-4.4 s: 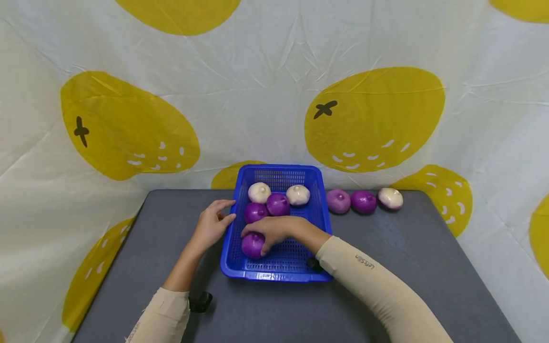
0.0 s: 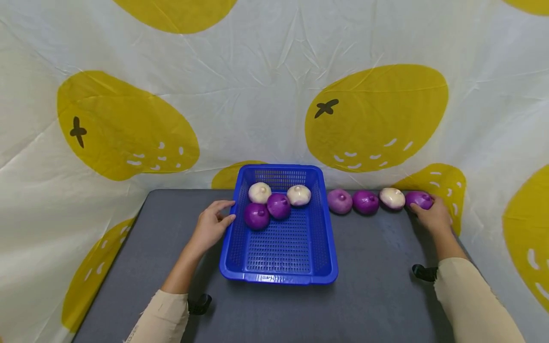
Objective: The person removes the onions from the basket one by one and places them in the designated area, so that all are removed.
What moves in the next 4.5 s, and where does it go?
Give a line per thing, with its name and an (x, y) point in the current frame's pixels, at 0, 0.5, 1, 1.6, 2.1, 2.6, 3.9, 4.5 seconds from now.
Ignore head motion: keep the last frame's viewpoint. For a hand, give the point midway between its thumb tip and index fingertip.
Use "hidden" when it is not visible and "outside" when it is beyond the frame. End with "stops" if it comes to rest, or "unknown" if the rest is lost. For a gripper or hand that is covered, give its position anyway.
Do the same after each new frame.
right hand: (433, 200) (431, 199) (432, 200) (431, 192) (393, 179) (351, 177) (282, 184) (277, 201)

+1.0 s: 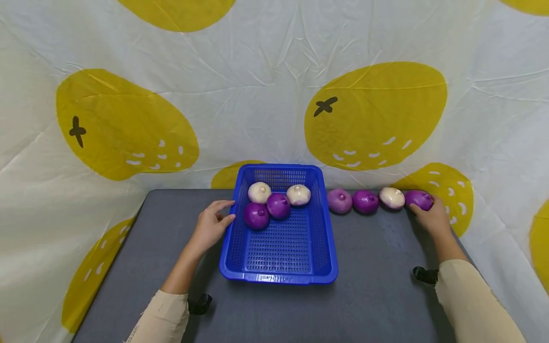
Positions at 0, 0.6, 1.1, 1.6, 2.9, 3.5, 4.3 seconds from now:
right hand: (432, 199) (431, 190) (393, 177) (351, 175) (281, 183) (277, 200) unknown

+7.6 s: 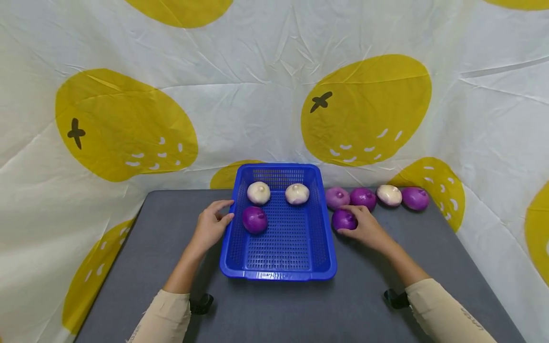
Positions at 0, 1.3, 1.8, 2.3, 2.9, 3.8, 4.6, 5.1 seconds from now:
right hand: (346, 219) (346, 218) (348, 218) (354, 210) (323, 190) (269, 200) (262, 216) (260, 218)

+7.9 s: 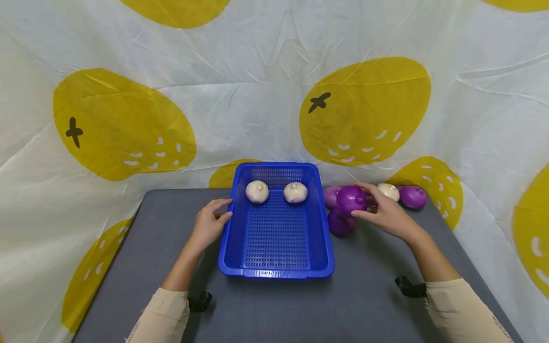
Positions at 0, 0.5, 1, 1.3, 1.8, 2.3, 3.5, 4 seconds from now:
purple onion: (352, 201) (370, 212) (372, 219) (369, 221) (369, 221) (369, 223) (368, 223) hidden
right hand: (360, 198) (379, 209) (380, 217) (379, 219) (378, 218) (378, 219) (333, 176) unknown

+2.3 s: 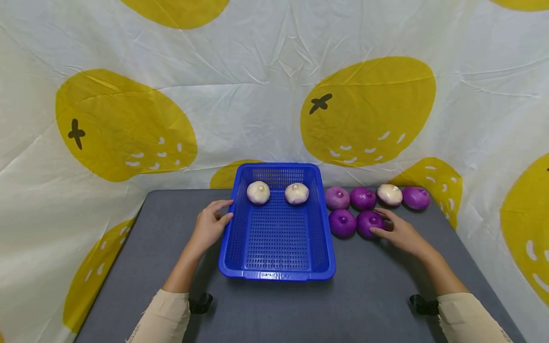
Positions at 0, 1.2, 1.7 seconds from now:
right hand: (380, 220) (334, 177) unknown

